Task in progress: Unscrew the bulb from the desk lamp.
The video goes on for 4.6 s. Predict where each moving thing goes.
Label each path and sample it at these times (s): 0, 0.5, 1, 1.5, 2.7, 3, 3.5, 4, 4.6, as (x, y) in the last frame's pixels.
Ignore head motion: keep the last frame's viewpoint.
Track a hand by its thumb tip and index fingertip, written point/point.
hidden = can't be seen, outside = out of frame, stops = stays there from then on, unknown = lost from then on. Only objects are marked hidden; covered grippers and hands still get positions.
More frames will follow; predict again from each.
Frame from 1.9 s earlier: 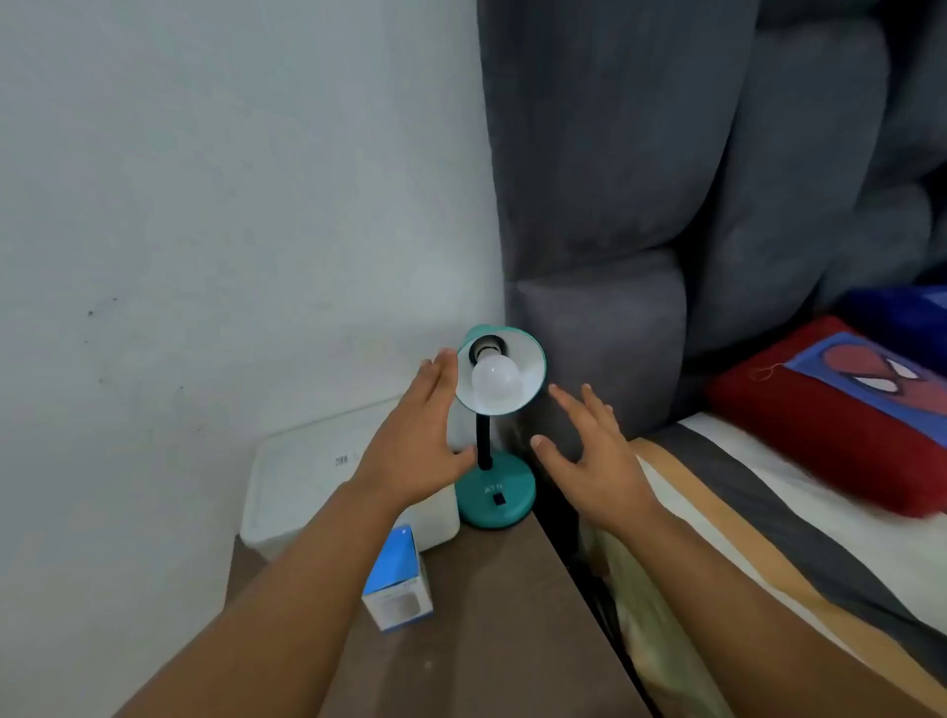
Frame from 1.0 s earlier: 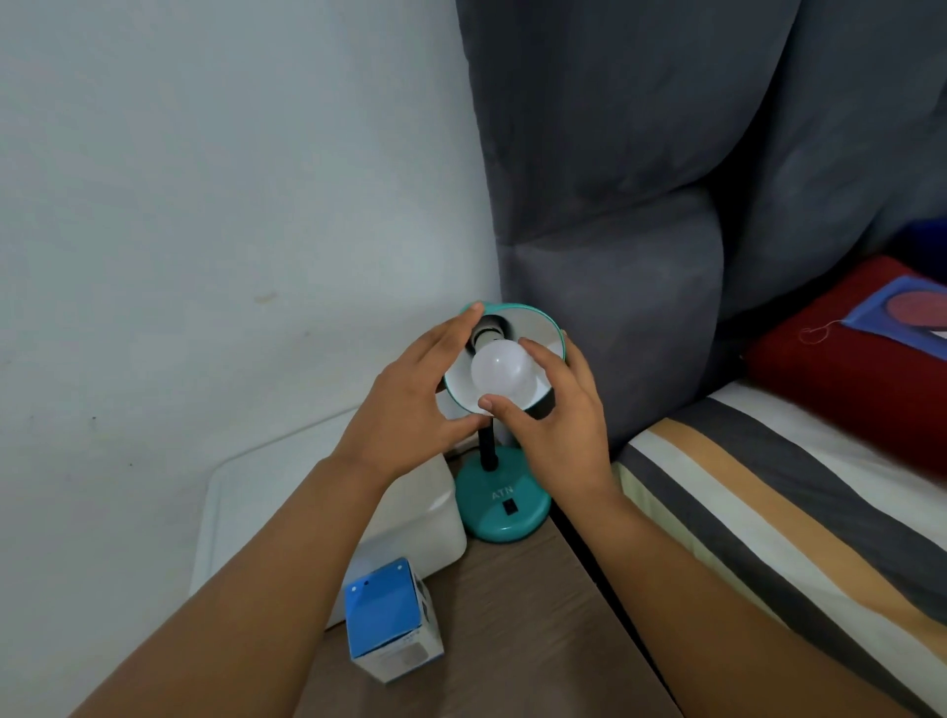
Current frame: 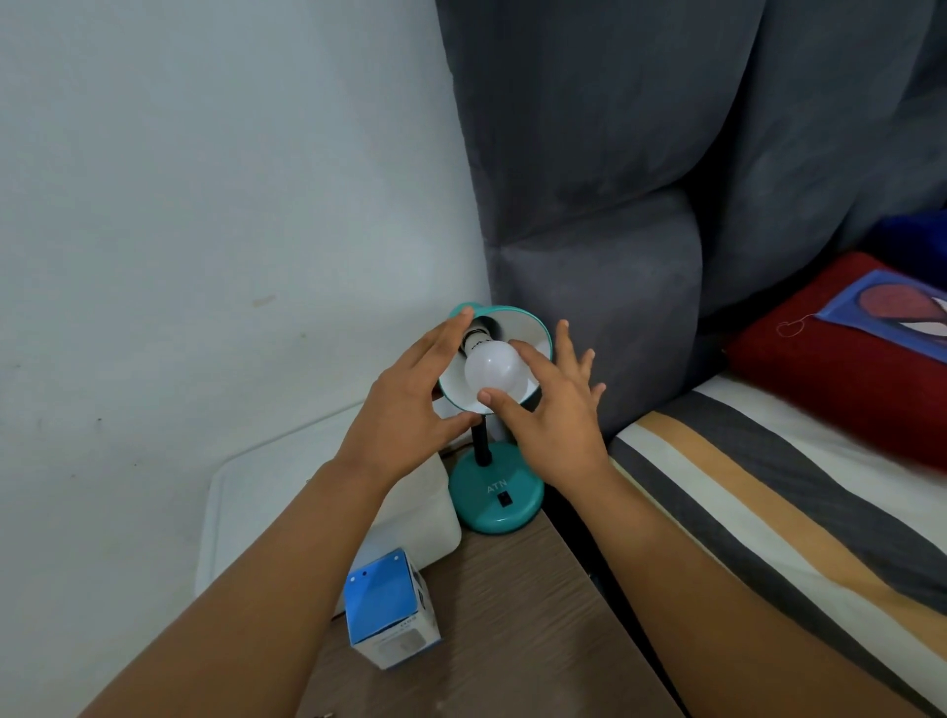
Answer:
right hand: (484, 383)/(512, 337) (472, 387)/(502, 346) (466, 387)/(516, 348) (468, 388)/(520, 347) (472, 388)/(516, 345) (472, 382)/(528, 355) (469, 373)/(521, 353) (460, 383)/(520, 357) (466, 374)/(510, 351)

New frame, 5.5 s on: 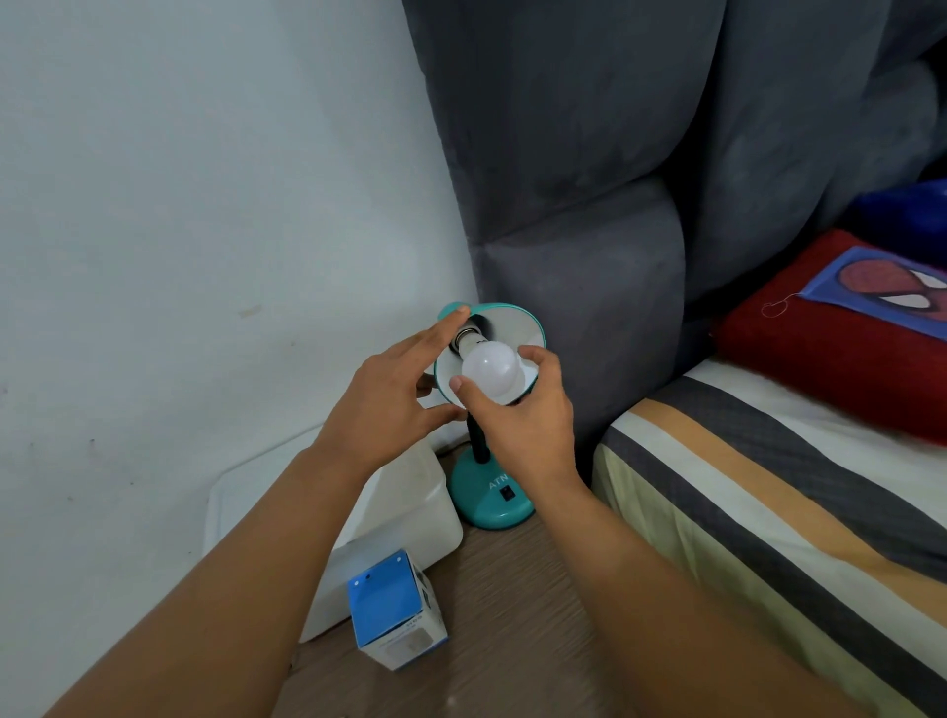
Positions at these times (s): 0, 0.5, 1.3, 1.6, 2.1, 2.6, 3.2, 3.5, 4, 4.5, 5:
right hand: (456, 379)/(514, 347) (460, 369)/(510, 348) (454, 379)/(508, 341) (455, 385)/(499, 351) (461, 377)/(500, 347) (467, 393)/(508, 342) (461, 370)/(503, 346) (466, 372)/(502, 361) (476, 348)/(493, 366) (463, 387)/(504, 348) (470, 364)/(504, 361)

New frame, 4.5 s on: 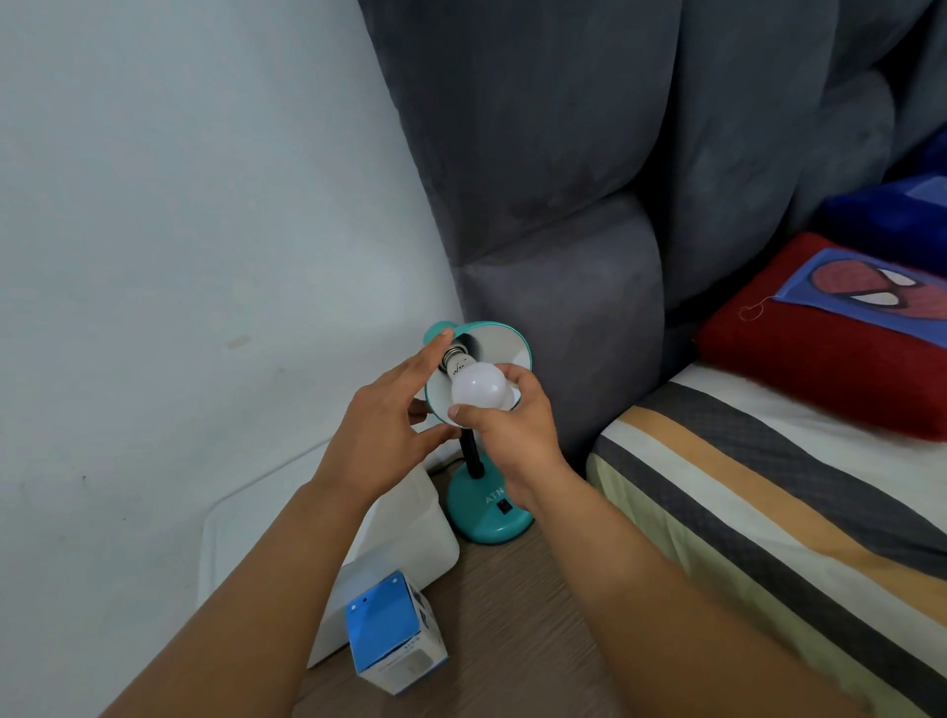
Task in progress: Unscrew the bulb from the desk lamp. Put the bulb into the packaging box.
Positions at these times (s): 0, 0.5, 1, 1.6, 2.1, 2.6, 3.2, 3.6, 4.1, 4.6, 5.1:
white light bulb: (476, 383) (477, 382) (481, 386) (490, 379) (510, 400) (555, 505) (546, 561) (535, 564) (534, 566) (531, 570) (529, 595)
left hand: (463, 425)/(446, 327) (463, 424)/(446, 327) (469, 423)/(452, 328) (465, 425)/(449, 326) (472, 441)/(415, 335) (488, 554)/(430, 479) (530, 610)/(484, 556) (528, 610)/(482, 558) (531, 608)/(483, 559) (526, 607)/(482, 561) (543, 669)/(492, 598)
right hand: (450, 406)/(488, 366) (455, 383)/(489, 378) (453, 395)/(499, 379) (472, 408)/(509, 350) (493, 424)/(534, 372) (542, 531)/(574, 465) (536, 582)/(558, 535) (526, 585)/(547, 542) (522, 594)/(550, 534) (521, 602)/(555, 539) (526, 622)/(550, 548)

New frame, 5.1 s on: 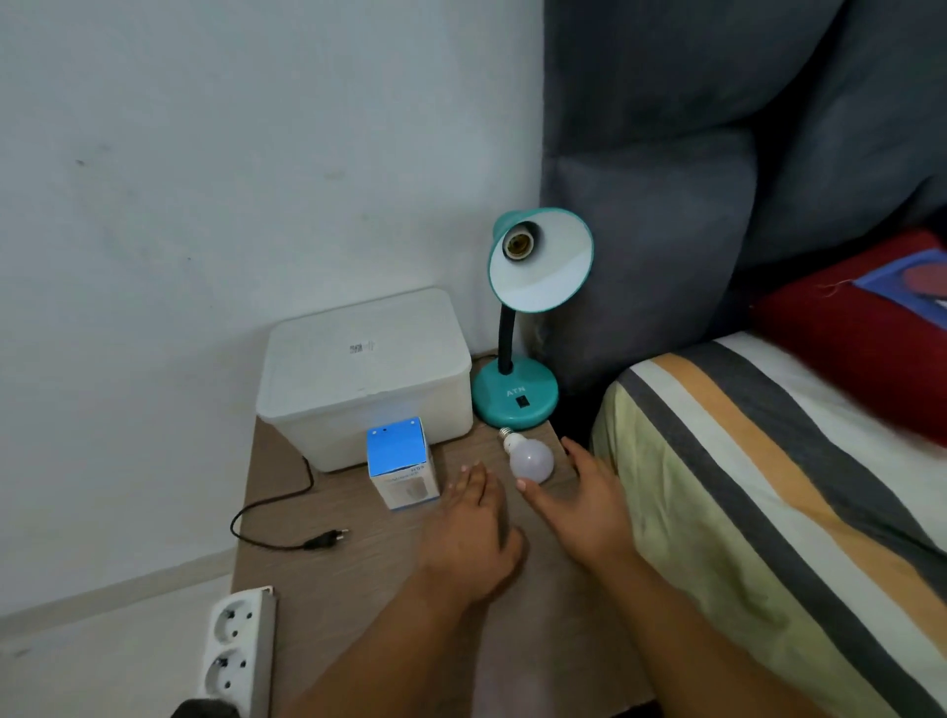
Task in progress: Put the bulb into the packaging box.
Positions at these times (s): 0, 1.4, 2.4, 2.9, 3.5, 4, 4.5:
left hand: (519, 520)/(491, 460) (408, 482)/(387, 452) (407, 478)/(376, 450) (404, 480)/(377, 453) (404, 481)/(376, 453) (404, 478)/(360, 435) (405, 477)/(355, 433)
right hand: (517, 478)/(553, 437) (430, 465)/(419, 445) (411, 449)/(399, 428) (402, 461)/(388, 425) (408, 458)/(399, 421) (406, 456)/(414, 444) (407, 411)/(413, 407)

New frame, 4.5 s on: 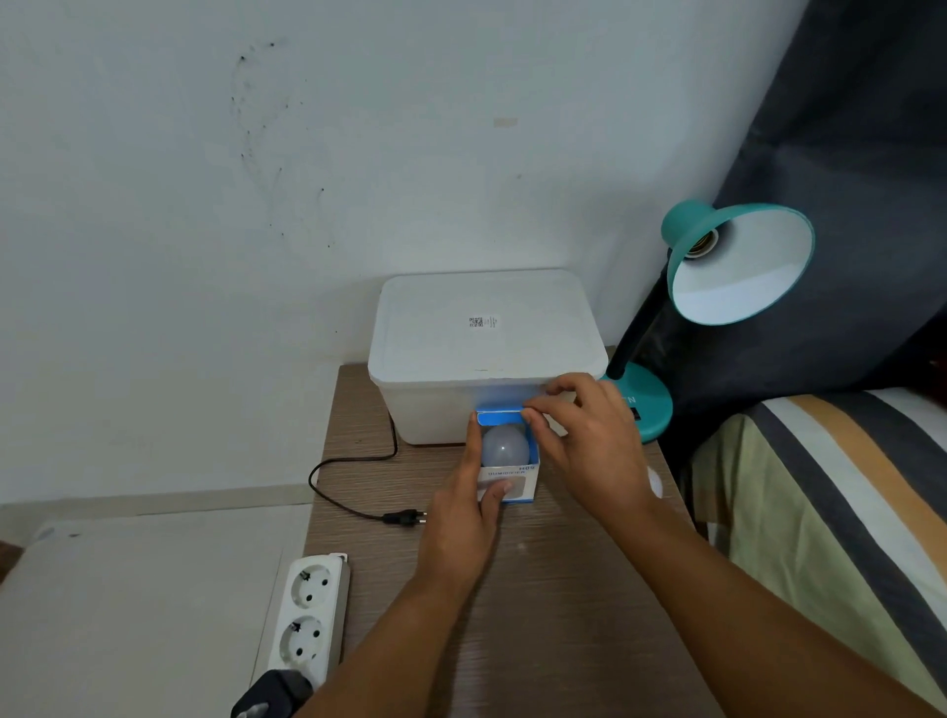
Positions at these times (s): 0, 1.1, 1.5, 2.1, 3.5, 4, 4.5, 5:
white light bulb: (505, 446) (505, 446) (505, 446) (508, 444) (559, 432) (607, 437) (611, 443) (623, 438)
left hand: (508, 475)/(470, 418) (520, 478)/(477, 394) (517, 479)/(477, 389) (514, 478)/(477, 389) (517, 478)/(482, 392) (511, 483)/(477, 396) (507, 484)/(482, 405) (501, 491)/(490, 435)
right hand: (533, 407)/(533, 402) (534, 403)/(537, 379) (531, 447)/(539, 421) (490, 450)/(521, 427) (552, 413)/(562, 402) (618, 421)/(613, 415) (626, 427)/(624, 418) (640, 430)/(646, 411)

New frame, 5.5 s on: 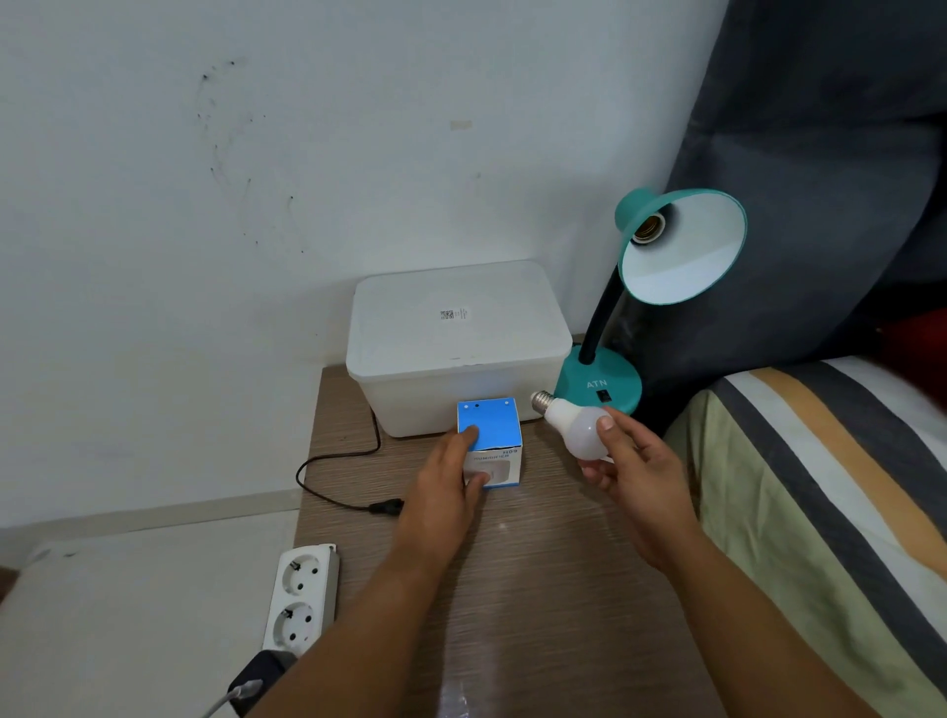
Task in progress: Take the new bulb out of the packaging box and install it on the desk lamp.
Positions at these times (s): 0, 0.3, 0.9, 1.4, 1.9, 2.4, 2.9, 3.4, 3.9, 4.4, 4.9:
white light bulb: (579, 426) (590, 429) (669, 411) (728, 335) (701, 270) (690, 254) (684, 253) (686, 251) (684, 255) (682, 262) (686, 254)
blue and white bulb box: (490, 441) (490, 443) (512, 446) stops
left hand: (481, 472)/(470, 426) (486, 472)/(468, 416) (547, 432)/(526, 363) (609, 346)/(607, 222) (622, 300)/(673, 185) (628, 295)/(666, 191) stops
right hand: (605, 419)/(604, 404) (615, 426)/(617, 400) (646, 439)/(690, 383) (692, 370)/(755, 321) (673, 302)/(728, 254) (656, 285)/(708, 234) (660, 256)/(701, 261) (650, 278)/(710, 243) (647, 280)/(703, 237) (649, 279)/(713, 253) (665, 264)/(708, 266)

